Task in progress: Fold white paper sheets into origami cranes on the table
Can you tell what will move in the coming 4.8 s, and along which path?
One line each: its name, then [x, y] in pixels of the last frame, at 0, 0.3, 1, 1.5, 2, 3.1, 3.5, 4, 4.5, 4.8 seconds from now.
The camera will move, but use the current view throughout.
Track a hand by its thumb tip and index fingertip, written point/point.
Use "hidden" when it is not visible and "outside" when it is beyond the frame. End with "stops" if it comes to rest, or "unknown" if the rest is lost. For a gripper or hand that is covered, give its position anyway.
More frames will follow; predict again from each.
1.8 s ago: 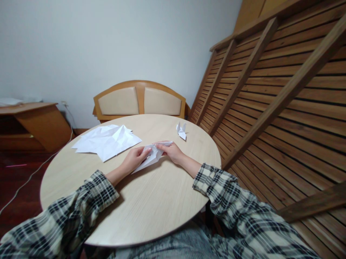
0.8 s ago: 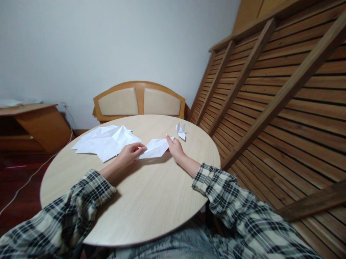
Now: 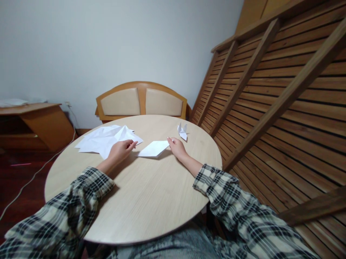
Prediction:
white paper sheet partly folded into a crane: [154, 149] [154, 151] [157, 154] [157, 154] [157, 154] [155, 155] [154, 155] [153, 154] [153, 156] [154, 157]
left hand: [137, 143]/[134, 150] [145, 148]/[147, 142] [156, 162]/[159, 155] [157, 160]/[153, 157] [154, 156]/[153, 157] [150, 157]/[153, 156] [149, 159]/[153, 154] [145, 157]/[152, 155] [145, 156]/[151, 157] [149, 158]/[153, 157]

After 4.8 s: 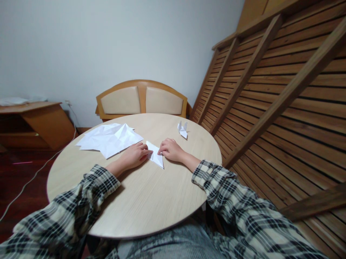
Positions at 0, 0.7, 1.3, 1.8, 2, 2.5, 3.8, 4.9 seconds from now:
right hand: [163, 151]/[158, 155] [162, 154]/[156, 158] [158, 160]/[156, 157] [159, 158]/[157, 158] [157, 157]/[157, 158] [158, 156]/[158, 156] [159, 154]/[158, 155] [157, 159]/[157, 155]

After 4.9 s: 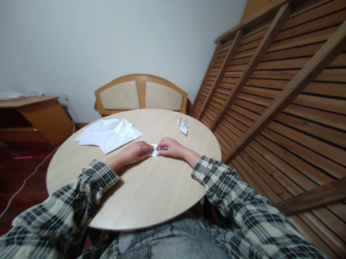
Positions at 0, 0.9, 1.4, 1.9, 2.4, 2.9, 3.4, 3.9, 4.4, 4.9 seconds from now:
left hand: [152, 155]/[156, 152] [152, 155]/[155, 152] [151, 152]/[154, 152] [150, 152]/[154, 152] [152, 157]/[154, 153] [147, 151]/[153, 150] [150, 147]/[147, 152] [148, 145]/[144, 152] [149, 148]/[153, 145] [153, 155]/[154, 153]
right hand: [157, 155]/[157, 151] [157, 149]/[156, 150] [155, 155]/[155, 151] [155, 156]/[155, 151] [156, 152]/[156, 152] [154, 150]/[155, 148] [158, 141]/[161, 145] [159, 141]/[163, 145] [161, 144]/[165, 146] [157, 149]/[157, 150]

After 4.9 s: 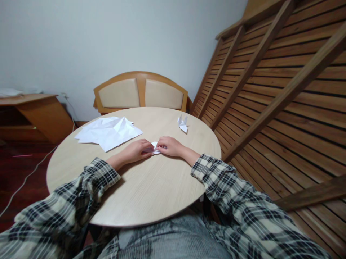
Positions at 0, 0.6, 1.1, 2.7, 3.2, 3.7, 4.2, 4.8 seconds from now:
right hand: [157, 148]/[157, 148] [154, 153]/[160, 151] [157, 148]/[159, 150] [162, 144]/[155, 146] [164, 143]/[158, 147] [161, 149]/[156, 149] [159, 150]/[157, 149] [158, 147]/[161, 149]

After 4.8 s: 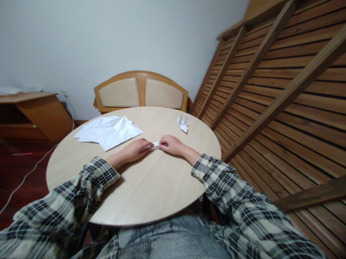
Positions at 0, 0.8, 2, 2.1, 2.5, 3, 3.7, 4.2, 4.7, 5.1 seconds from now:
left hand: [151, 149]/[153, 149] [149, 149]/[155, 150] [149, 149]/[154, 150] [149, 149]/[155, 150] [152, 151]/[155, 150] [152, 151]/[154, 151] [151, 149]/[152, 151] [149, 146]/[146, 149] [150, 146]/[149, 143] [149, 146]/[148, 149]

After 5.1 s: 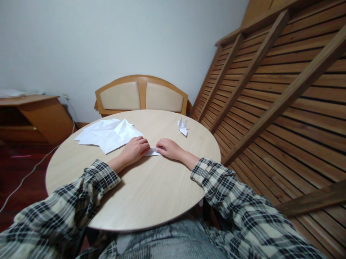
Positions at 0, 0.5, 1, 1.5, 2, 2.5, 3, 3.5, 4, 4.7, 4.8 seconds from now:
white paper sheet partly folded into a crane: [154, 152] [154, 137] [156, 138] [155, 144] [154, 144] [152, 137] [149, 134] [152, 134] [153, 137] [157, 140] [157, 140]
left hand: [149, 149]/[148, 152] [138, 133]/[139, 125] [154, 142]/[154, 143] [153, 143]/[154, 144] [153, 144]/[154, 144] [155, 143]/[154, 148] [152, 141]/[153, 146] [154, 135]/[155, 138] [156, 140]/[156, 141] [158, 140]/[154, 148] [157, 140]/[155, 147]
right hand: [157, 150]/[157, 151] [159, 140]/[160, 141] [157, 138]/[156, 138] [156, 141]/[156, 140] [155, 142]/[156, 141] [155, 141]/[155, 140] [154, 145]/[147, 138] [151, 148]/[149, 134] [156, 141]/[155, 132] [157, 136]/[156, 142] [157, 135]/[156, 142]

